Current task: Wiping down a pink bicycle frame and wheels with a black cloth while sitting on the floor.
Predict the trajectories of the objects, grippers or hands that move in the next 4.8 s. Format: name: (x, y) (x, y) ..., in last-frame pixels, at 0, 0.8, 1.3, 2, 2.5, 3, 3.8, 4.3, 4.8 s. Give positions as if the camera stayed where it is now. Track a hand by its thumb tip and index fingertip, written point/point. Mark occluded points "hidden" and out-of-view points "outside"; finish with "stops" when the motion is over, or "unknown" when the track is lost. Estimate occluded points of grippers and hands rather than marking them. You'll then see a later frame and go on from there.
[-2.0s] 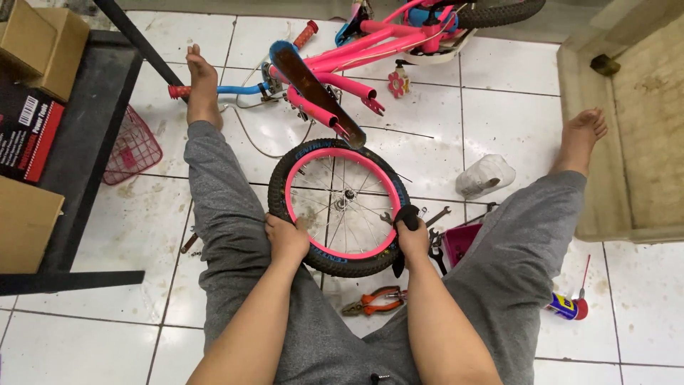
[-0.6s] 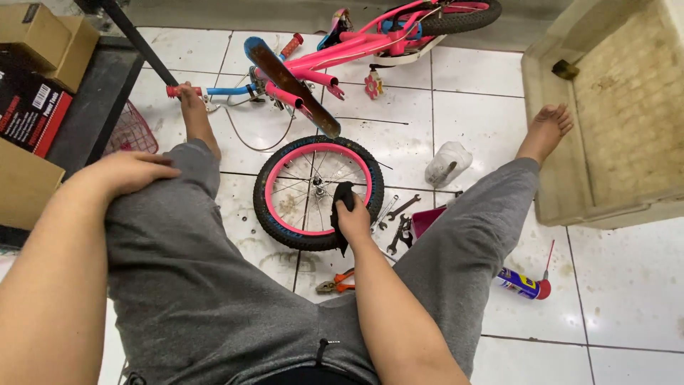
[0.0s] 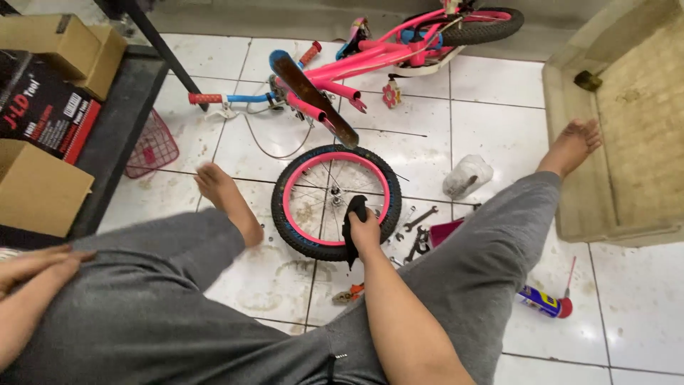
black cloth: (354, 217) (358, 217) (354, 207) (344, 219) (358, 195) (352, 210) (314, 191) (265, 200) (242, 187)
left hand: (71, 265)/(82, 264) (199, 177)/(198, 194) (225, 155)/(221, 172) (214, 157)/(213, 174) (200, 175)/(198, 191) (216, 172)/(212, 191) (285, 210)/(261, 175) (253, 191)/(259, 188) (251, 175)/(256, 169)
right hand: (352, 214)/(360, 210) (362, 211)/(367, 207) (351, 195)/(369, 195) (352, 212)/(351, 207) (361, 184)/(361, 183) (350, 209)/(353, 203) (303, 173)/(315, 174) (321, 177)/(323, 176) (338, 165)/(360, 138)

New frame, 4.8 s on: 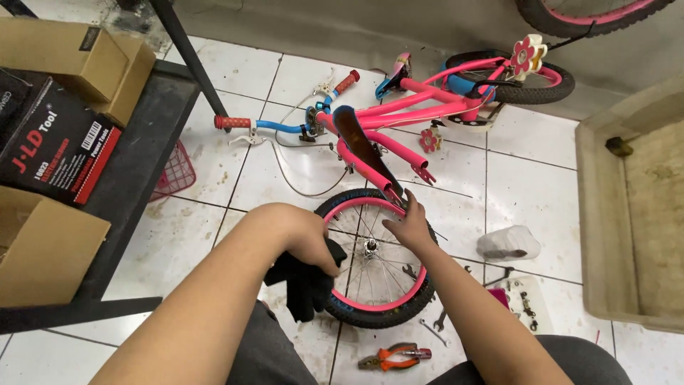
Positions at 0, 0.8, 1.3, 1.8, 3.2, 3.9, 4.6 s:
black cloth: (307, 280) (327, 254) (328, 251) (321, 244) (269, 236) (280, 231) (289, 234)
small wooden-handled paintbrush: (514, 253) (514, 253) (514, 253) (514, 253) (515, 234) (528, 235) (528, 227)
left hand: (325, 276)/(316, 250) (352, 244)/(328, 229) (354, 245)/(328, 228) (346, 238)/(321, 220) (291, 220)/(266, 223) (302, 216)/(276, 222) (310, 217)/(287, 222)
right hand: (383, 220)/(407, 189) (374, 197)/(389, 185) (379, 214)/(392, 183) (393, 212)/(402, 186) (509, 248)/(511, 232) (527, 239)/(532, 228) (531, 226)/(536, 218)

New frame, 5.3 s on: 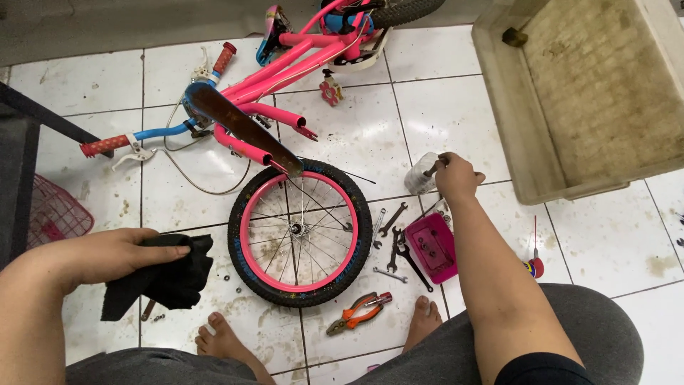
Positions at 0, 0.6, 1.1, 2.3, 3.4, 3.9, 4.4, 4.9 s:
black cloth: (166, 277) (202, 273) (214, 268) (227, 239) (220, 241) stops
small wooden-handled paintbrush: (438, 167) (395, 161) (219, 177) (189, 107) (166, 80) (214, 118) (190, 104) (171, 85)
left hand: (181, 249)/(163, 259) (224, 252)/(208, 247) (238, 248)/(219, 232) (243, 219)/(225, 214) (240, 218)/(218, 210) stops
right hand: (441, 164)/(440, 161) (442, 130)/(449, 124) (319, 138)/(314, 130) (254, 142)/(245, 143) (257, 122)/(240, 120) (272, 153)/(260, 152) (268, 137)/(255, 139) (258, 124)/(242, 125)

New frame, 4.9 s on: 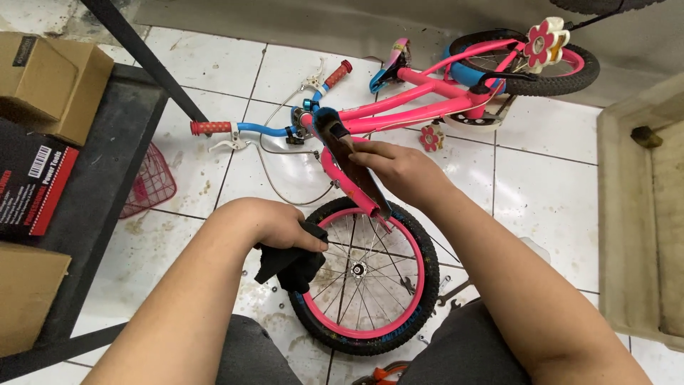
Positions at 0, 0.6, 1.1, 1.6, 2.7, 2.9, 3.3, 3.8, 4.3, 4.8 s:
small wooden-handled paintbrush: (343, 136) (353, 153) (360, 164) hidden hidden (385, 203) (379, 194) (384, 204) (378, 197) (366, 160)
right hand: (369, 158)/(353, 154) (387, 206)/(376, 195) (379, 203)/(366, 184) (389, 215)/(379, 208) (394, 213)/(377, 204) (397, 220)/(381, 217) (393, 209)/(377, 202) (397, 217)/(381, 213) (388, 209)/(373, 201) (374, 171)/(366, 158)

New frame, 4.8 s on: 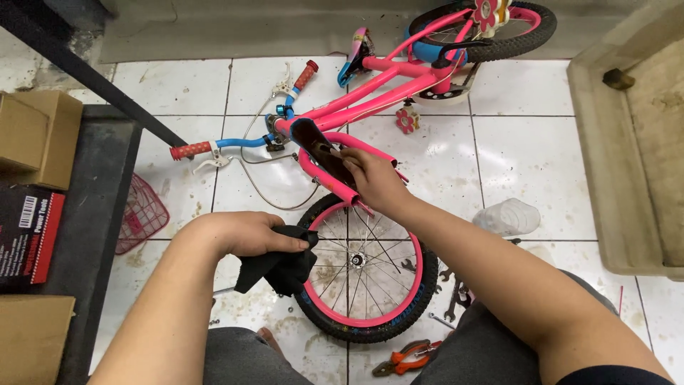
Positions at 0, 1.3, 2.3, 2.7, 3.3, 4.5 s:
small wooden-handled paintbrush: (338, 155) (317, 125) (320, 148) (315, 147) (308, 125) (336, 155)
right hand: (348, 164)/(338, 153) (340, 146)/(329, 130) (330, 157)/(323, 151) (330, 155)/(323, 148) (328, 142)/(316, 127) (343, 162)/(339, 156)

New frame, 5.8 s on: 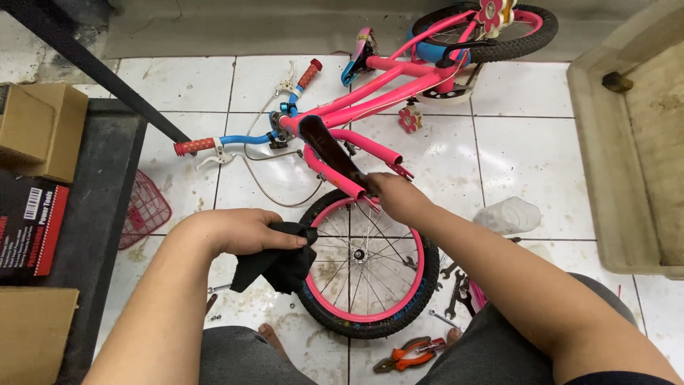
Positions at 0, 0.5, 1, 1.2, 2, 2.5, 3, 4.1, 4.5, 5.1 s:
black cloth: (278, 264) (282, 263) (279, 263) (279, 263) (280, 264) (280, 265) (278, 266) (278, 268) (270, 267) (304, 234)
small wooden-handled paintbrush: (367, 182) (359, 171) (355, 164) (353, 161) (334, 135) (324, 118) (334, 136) (363, 181) (390, 192) (518, 182)
left hand: (300, 243)/(280, 240) (302, 244)/(283, 242) (299, 243)/(281, 239) (301, 242)/(281, 239) (301, 244)/(281, 239) (300, 244)/(280, 238) (298, 245)/(279, 241) (298, 247)/(280, 244) (294, 248)/(274, 247) (314, 225)/(300, 230)
right hand: (376, 191)/(364, 181) (366, 178)/(359, 168) (381, 200)/(377, 192) (360, 170)/(353, 161) (352, 147)/(344, 133) (352, 139)/(341, 126) (355, 141)/(345, 129) (389, 205)/(369, 190) (399, 201)/(391, 196) (536, 171)/(530, 174)

